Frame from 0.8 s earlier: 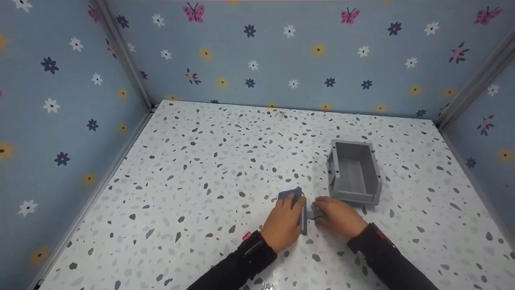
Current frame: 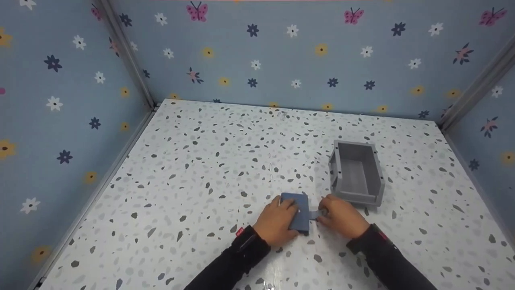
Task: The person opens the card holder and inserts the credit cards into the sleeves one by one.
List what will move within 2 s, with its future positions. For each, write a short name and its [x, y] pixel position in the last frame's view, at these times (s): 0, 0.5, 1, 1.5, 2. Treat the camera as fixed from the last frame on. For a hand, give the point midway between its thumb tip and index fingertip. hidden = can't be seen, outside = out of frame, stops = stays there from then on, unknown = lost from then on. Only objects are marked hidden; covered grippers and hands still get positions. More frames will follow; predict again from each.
right hand: [313, 211] [302, 208] [292, 209] [293, 206] [294, 206]

